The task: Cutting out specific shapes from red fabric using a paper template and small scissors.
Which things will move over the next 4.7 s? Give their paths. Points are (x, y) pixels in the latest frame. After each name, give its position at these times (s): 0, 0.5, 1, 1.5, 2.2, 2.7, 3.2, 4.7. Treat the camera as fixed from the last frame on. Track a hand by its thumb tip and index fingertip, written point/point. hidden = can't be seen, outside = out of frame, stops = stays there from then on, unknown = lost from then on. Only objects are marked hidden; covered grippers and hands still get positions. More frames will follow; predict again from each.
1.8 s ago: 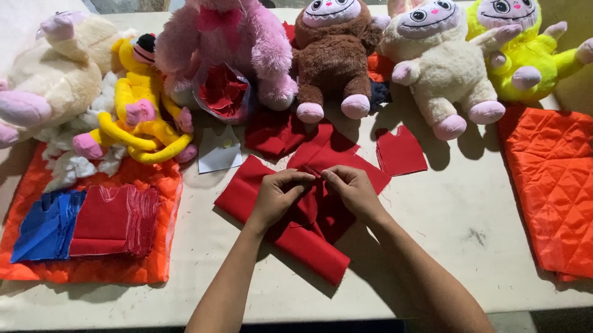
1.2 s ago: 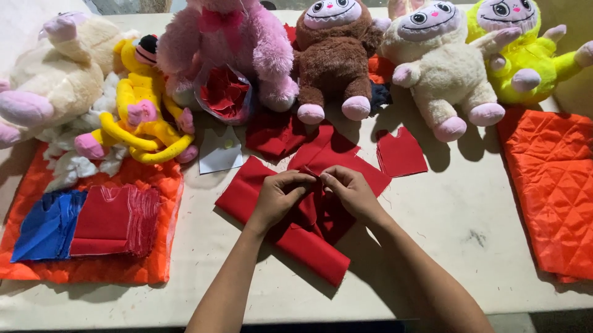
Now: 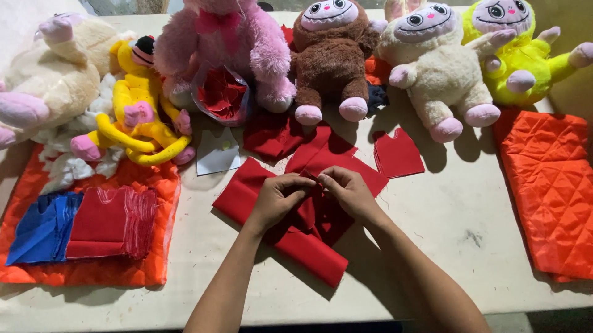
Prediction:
small red fabric piece with traced outline: (306, 204) (309, 205) (307, 207) (306, 208) (307, 209) (307, 210) (306, 211) (304, 191)
small black scissors: (318, 181) (328, 169) (321, 184) (320, 184) (319, 184) (319, 184) (319, 185) (337, 165)
left hand: (309, 193)/(318, 184) (307, 192)/(316, 185) (307, 194)/(317, 186) (307, 194)/(317, 186) (307, 195)/(317, 187) (308, 197)/(318, 189) (309, 198)/(318, 190) (292, 171)/(298, 173)
right hand: (321, 176)/(316, 179) (337, 161)/(326, 172) (324, 180)/(317, 187) (324, 182)/(319, 192) (323, 180)/(318, 191) (322, 181)/(318, 191) (322, 182)/(319, 193) (328, 174)/(330, 177)

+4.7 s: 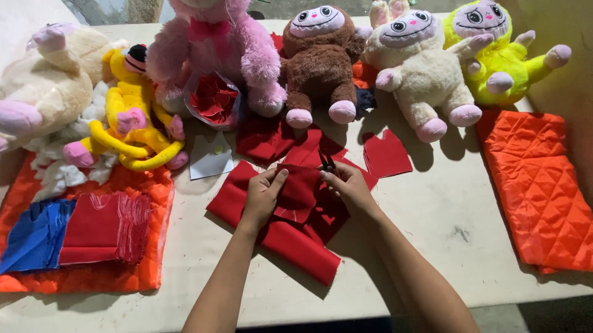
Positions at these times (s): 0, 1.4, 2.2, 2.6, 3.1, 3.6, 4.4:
small red fabric piece with traced outline: (296, 191) (302, 149) (278, 148) (274, 148) (270, 151) (271, 153) (276, 157)
small black scissors: (327, 165) (345, 149) (303, 164) (299, 170) (298, 174) (299, 180) (302, 174)
left hand: (284, 172)/(291, 174) (268, 149)/(276, 134) (286, 157)/(273, 141) (286, 158)/(270, 142) (280, 162)/(269, 148) (285, 162)/(271, 146) (290, 163)/(276, 146)
right hand: (319, 174)/(321, 177) (322, 149)/(331, 154) (305, 157)/(290, 170) (303, 165)/(295, 178) (299, 171)/(292, 180) (300, 175)/(293, 186) (304, 170)/(299, 184)

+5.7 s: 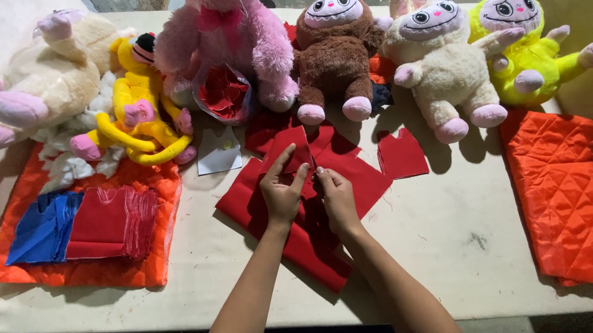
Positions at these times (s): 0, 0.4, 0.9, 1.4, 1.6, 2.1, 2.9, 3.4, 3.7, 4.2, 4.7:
small red fabric piece with traced outline: (288, 152) (288, 149) (290, 150) (291, 151) (292, 150) (293, 150) (298, 152) (299, 152) stops
small black scissors: (315, 171) (315, 171) (317, 171) (321, 168) (320, 168) (319, 166) (325, 164) stops
left hand: (308, 165)/(293, 144) (309, 165)/(291, 143) (312, 168)/(294, 145) (315, 169)/(298, 145) (315, 168)/(297, 144) (317, 170)/(293, 142) (321, 172)/(297, 142) stops
right hand: (319, 167)/(313, 180) (318, 165)/(311, 178) (320, 165)/(314, 178) (325, 165)/(317, 178) (324, 163)/(314, 173) (325, 165)/(316, 166) (329, 162)/(319, 165) (330, 160)/(320, 165) stops

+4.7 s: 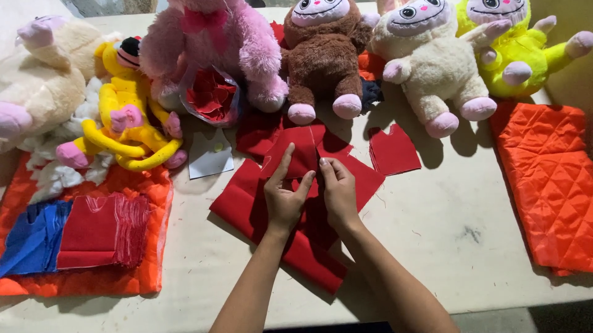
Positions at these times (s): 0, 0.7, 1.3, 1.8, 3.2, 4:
left hand: (314, 172)/(289, 144) (318, 175)/(295, 145) (323, 176)/(302, 146) (320, 177)/(300, 146) (315, 173)/(290, 144) (316, 174)/(293, 145)
right hand: (323, 160)/(314, 167) (326, 158)/(317, 165) (326, 156)/(317, 163) (339, 148)/(321, 159) (320, 155)/(314, 178) (328, 150)/(322, 175)

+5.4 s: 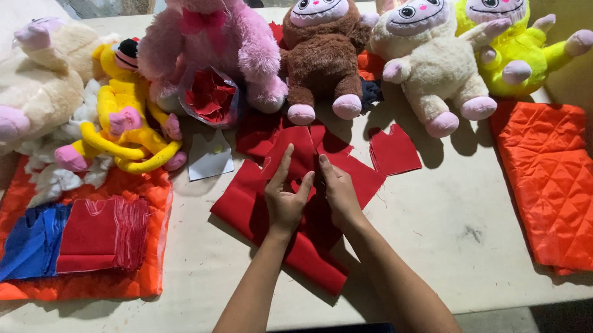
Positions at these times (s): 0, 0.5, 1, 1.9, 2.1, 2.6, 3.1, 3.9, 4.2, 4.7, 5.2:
small red fabric piece with traced outline: (294, 153) (294, 153) (308, 167) (298, 176) (294, 182) (293, 188) (292, 189) (293, 188) (293, 189) (300, 184) (328, 148)
small black scissors: (319, 164) (318, 164) (341, 159) (342, 150) (339, 153) (319, 161) (308, 170) (306, 169) (316, 164) (330, 156) (354, 151)
left hand: (314, 174)/(290, 146) (315, 172)/(290, 145) (310, 186)/(305, 153) (296, 170)/(287, 144) (304, 172)/(298, 167) (301, 168)/(297, 171) (302, 163)/(298, 175) (304, 163)/(300, 173) (301, 165)/(299, 174) (293, 170)/(287, 147) (301, 177)/(301, 145)
right hand: (320, 157)/(320, 182) (319, 157)/(317, 181) (336, 143)/(323, 156) (311, 164)/(316, 151) (310, 166)/(315, 153) (329, 150)/(304, 173) (311, 160)/(312, 187) (310, 160)/(317, 188) (318, 153)/(314, 182) (308, 162)/(311, 163) (335, 152)/(347, 164)

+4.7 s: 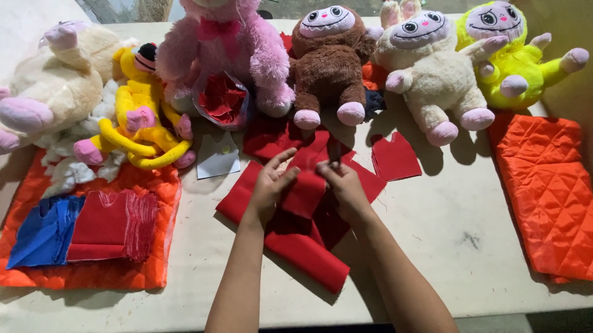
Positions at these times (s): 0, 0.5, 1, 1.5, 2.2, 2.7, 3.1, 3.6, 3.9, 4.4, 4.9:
small red fabric piece with traced outline: (305, 185) (333, 151) (327, 148) (308, 157) (275, 148) (280, 149) (281, 149) (284, 148) (283, 147) (283, 148) (302, 161)
small black scissors: (335, 159) (357, 155) (348, 159) (333, 164) (305, 173) (307, 173) (309, 173) (307, 172) (306, 172) (309, 169) (330, 158)
left hand: (298, 171)/(293, 150) (306, 177)/(307, 147) (326, 185)/(324, 151) (308, 169)/(295, 137) (290, 164)/(252, 136) (297, 169)/(260, 133) (298, 170)/(261, 133) (300, 170)/(264, 129) (299, 170)/(261, 130) (302, 171)/(262, 131) (300, 187)/(287, 137)
right hand: (313, 164)/(316, 165) (339, 156)/(350, 167) (330, 157)/(338, 171) (314, 165)/(323, 174) (307, 170)/(300, 184) (312, 169)/(303, 181) (313, 171)/(306, 180) (312, 169)/(304, 180) (313, 170)/(305, 181) (316, 166)/(307, 179) (328, 160)/(321, 169)

